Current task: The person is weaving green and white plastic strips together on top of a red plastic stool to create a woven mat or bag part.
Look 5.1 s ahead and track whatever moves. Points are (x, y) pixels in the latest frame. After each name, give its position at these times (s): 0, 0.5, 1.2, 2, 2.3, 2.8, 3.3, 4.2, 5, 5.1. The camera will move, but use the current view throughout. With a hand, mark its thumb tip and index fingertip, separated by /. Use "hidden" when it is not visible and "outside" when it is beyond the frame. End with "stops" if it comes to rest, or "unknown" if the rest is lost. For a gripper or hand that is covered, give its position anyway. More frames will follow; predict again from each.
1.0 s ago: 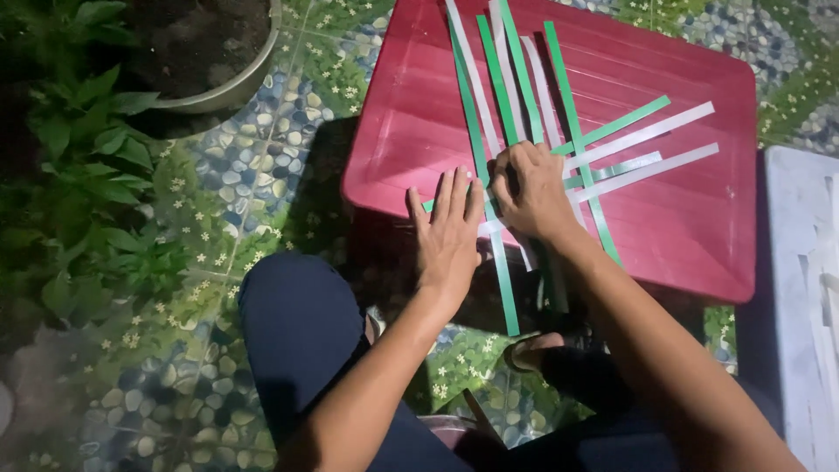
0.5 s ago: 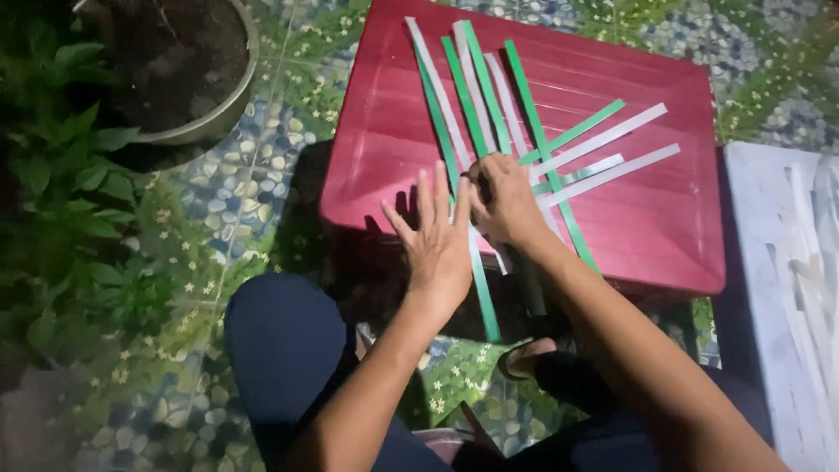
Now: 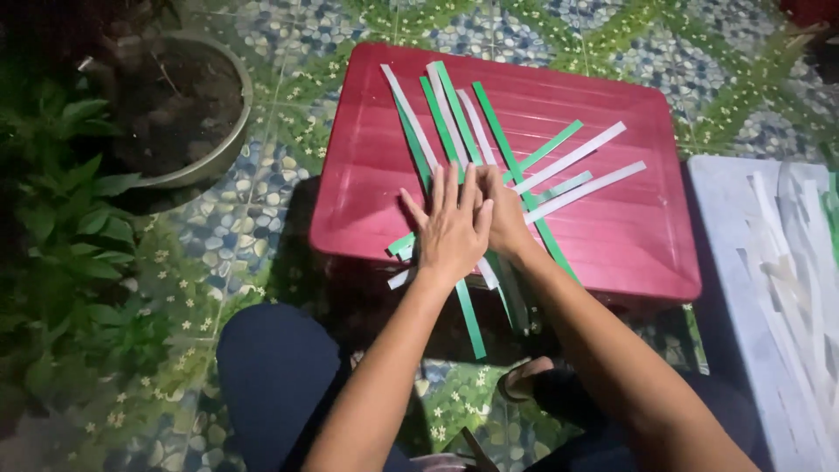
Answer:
woven green and white plastic strips: (475, 210) (476, 208) (482, 210) (483, 208) (477, 214) (443, 222) (464, 205) stops
left hand: (491, 202)/(467, 166) (504, 210)/(462, 175) (487, 213)/(476, 185) (480, 210)/(479, 195) (477, 216)/(477, 198) (436, 228)/(437, 210) unknown
right hand: (469, 195)/(470, 179) (490, 194)/(482, 181) (499, 198)/(488, 187) (502, 199)/(492, 192) (490, 206)/(482, 196) (442, 222)/(443, 202) (463, 205)/(462, 197) (482, 195)/(482, 200) (482, 202)/(478, 188) (481, 204)/(475, 184)

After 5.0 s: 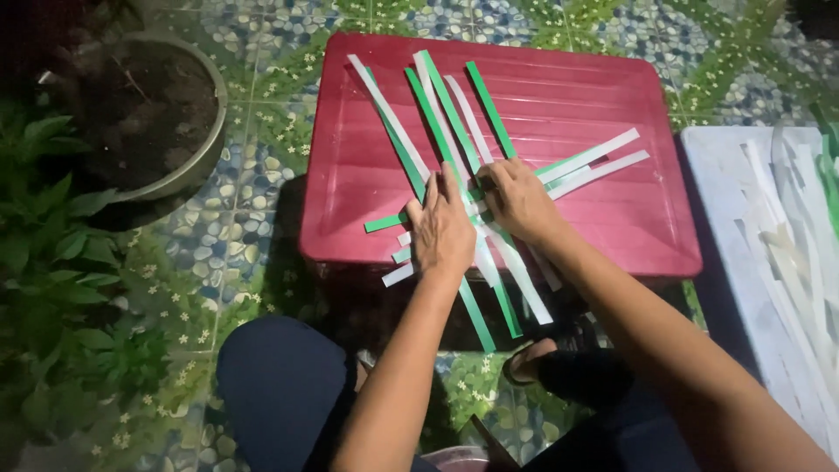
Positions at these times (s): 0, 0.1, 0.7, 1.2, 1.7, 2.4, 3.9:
right hand: (489, 193)/(484, 179) (488, 195)/(481, 175) (509, 234)/(486, 178) (498, 238)/(474, 181) (499, 236)/(471, 179) (514, 236)/(491, 181) (551, 224)/(563, 200)

